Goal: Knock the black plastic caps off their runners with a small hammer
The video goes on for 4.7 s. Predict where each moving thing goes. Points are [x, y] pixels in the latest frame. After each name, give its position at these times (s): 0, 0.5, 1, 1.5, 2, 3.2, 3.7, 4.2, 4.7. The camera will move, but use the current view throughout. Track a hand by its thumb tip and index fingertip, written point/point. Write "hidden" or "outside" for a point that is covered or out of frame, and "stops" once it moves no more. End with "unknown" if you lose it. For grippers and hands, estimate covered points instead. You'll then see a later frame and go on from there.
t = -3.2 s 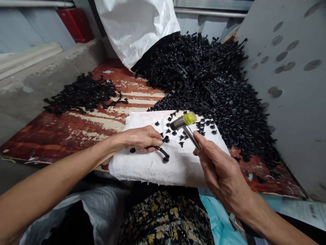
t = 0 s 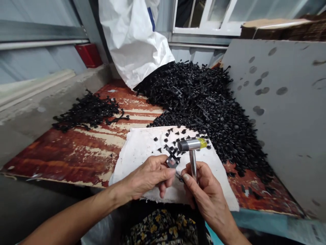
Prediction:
small hammer with yellow tip: [195, 180] [184, 181] [199, 174] stops
black plastic runner: [172, 163] [155, 167] [150, 153] [148, 149] [160, 147] [145, 156] [145, 155] [146, 157] [145, 154]
left hand: [181, 171]/[174, 173] [166, 158]/[159, 169] [162, 147]/[154, 154] [158, 142]/[158, 148] [171, 142]/[167, 148] [157, 148]/[150, 154] [155, 149]/[150, 155] [153, 149]/[150, 158] [152, 148]/[148, 155]
right hand: [185, 169]/[185, 171] [177, 173]/[176, 176] [191, 168]/[190, 167] stops

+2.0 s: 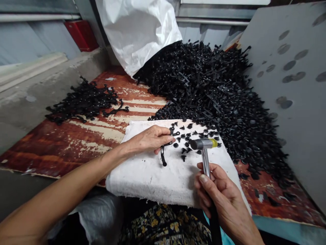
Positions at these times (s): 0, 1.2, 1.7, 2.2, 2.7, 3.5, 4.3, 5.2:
small hammer with yellow tip: [208, 178] [207, 179] [207, 178] [207, 178] [206, 178] [191, 170] [188, 148] [183, 155]
black plastic runner: [163, 145] [145, 154] [146, 153] [147, 155] [145, 152] [149, 156] [148, 155] [144, 159]
left hand: [176, 139]/[170, 146] [159, 146]/[151, 153] [157, 146]/[151, 153] [154, 146]/[150, 157] [153, 144]/[148, 153] [154, 148]/[153, 158] [155, 147]/[152, 156] [153, 150]/[147, 158]
right hand: [200, 172]/[196, 169] [200, 173]/[197, 169] [199, 174]/[196, 169] [199, 173]/[195, 169] [198, 173]/[195, 169] [189, 171]/[181, 148] [190, 155]/[175, 130] [186, 162]/[171, 145]

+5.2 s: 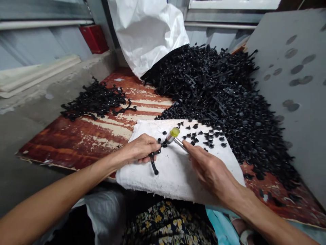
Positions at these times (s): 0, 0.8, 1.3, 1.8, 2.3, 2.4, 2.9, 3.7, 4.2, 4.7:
small hammer with yellow tip: [190, 152] [193, 164] [217, 167] [217, 166] [217, 166] [217, 166] [210, 161] [200, 149] [221, 154] [227, 166]
black plastic runner: [152, 154] [171, 155] [166, 139] [167, 138] [166, 138] [166, 138] [167, 139] [166, 138] [167, 145] [176, 156]
left hand: [161, 146]/[155, 153] [181, 152]/[172, 152] [170, 137]/[165, 137] [171, 137]/[167, 138] [169, 137]/[165, 134] [170, 137]/[166, 136] [172, 138]/[167, 135] [172, 138]/[169, 136] [174, 141]/[169, 142] [183, 147]/[178, 155]
right hand: [193, 159]/[179, 142] [185, 155]/[182, 148] [214, 164]/[206, 154] [215, 161]/[207, 153] [215, 162]/[207, 153] [215, 162]/[207, 153] [210, 163]/[200, 144] [209, 157]/[192, 136] [219, 158]/[211, 138] [225, 165]/[216, 149]

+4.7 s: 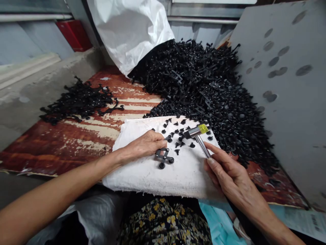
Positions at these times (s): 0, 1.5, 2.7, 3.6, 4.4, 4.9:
small hammer with yellow tip: [210, 159] [192, 147] [203, 170] [194, 158] [208, 158] [208, 158]
black plastic runner: [162, 154] [161, 154] [173, 159] [159, 162] [168, 155] [167, 155]
left hand: [169, 143]/[164, 152] [165, 144]/[158, 150] [166, 154]/[156, 168] [165, 157]/[160, 164] [170, 151]/[167, 158] [169, 151]/[164, 159]
right hand: [208, 158]/[201, 143] [199, 157]/[183, 135] [190, 156]/[190, 145] [196, 161]/[184, 148] [207, 159]/[198, 147] [207, 160]/[197, 147]

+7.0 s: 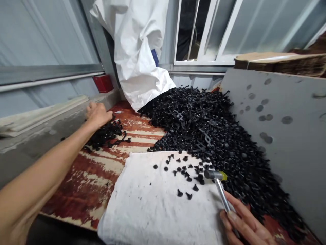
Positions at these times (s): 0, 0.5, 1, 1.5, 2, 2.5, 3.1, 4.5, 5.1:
small hammer with yellow tip: hidden hidden [232, 220] [212, 229] [202, 238] [224, 238] [224, 238] outside outside
black plastic runner: hidden hidden [163, 147] [181, 208] [175, 214] [170, 202] [176, 195] [170, 217] [169, 215]
left hand: [120, 114]/[115, 115] [170, 125]/[168, 127] [165, 153]/[163, 149] [178, 199]/[178, 192] [187, 204]/[180, 212] [180, 191]/[173, 202] [187, 189]/[178, 198] [182, 207]/[172, 218] [177, 206]/[171, 218]

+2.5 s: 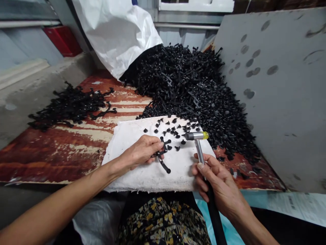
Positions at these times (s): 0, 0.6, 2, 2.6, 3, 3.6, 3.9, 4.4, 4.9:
small hammer with yellow tip: [203, 167] [204, 168] [210, 173] [210, 172] [209, 173] [213, 171] [216, 174] [211, 168] [207, 159]
black plastic runner: [159, 153] [164, 146] [159, 163] [160, 163] [159, 163] [161, 164] [161, 165] [178, 178] [180, 164]
left hand: [169, 143]/[162, 153] [174, 139]/[166, 149] [170, 154]/[162, 164] [166, 156]/[161, 165] [164, 156]/[159, 164] [165, 157]/[159, 167] [166, 158]/[159, 167] [184, 174]/[171, 179] [185, 154]/[173, 149]
right hand: [196, 161]/[195, 159] [196, 161]/[194, 160] [206, 168]/[201, 165] [206, 168]/[202, 166] [210, 176]/[199, 153] [211, 182]/[202, 154] [210, 184]/[202, 156] [201, 165]/[198, 146] [197, 153]/[195, 139]

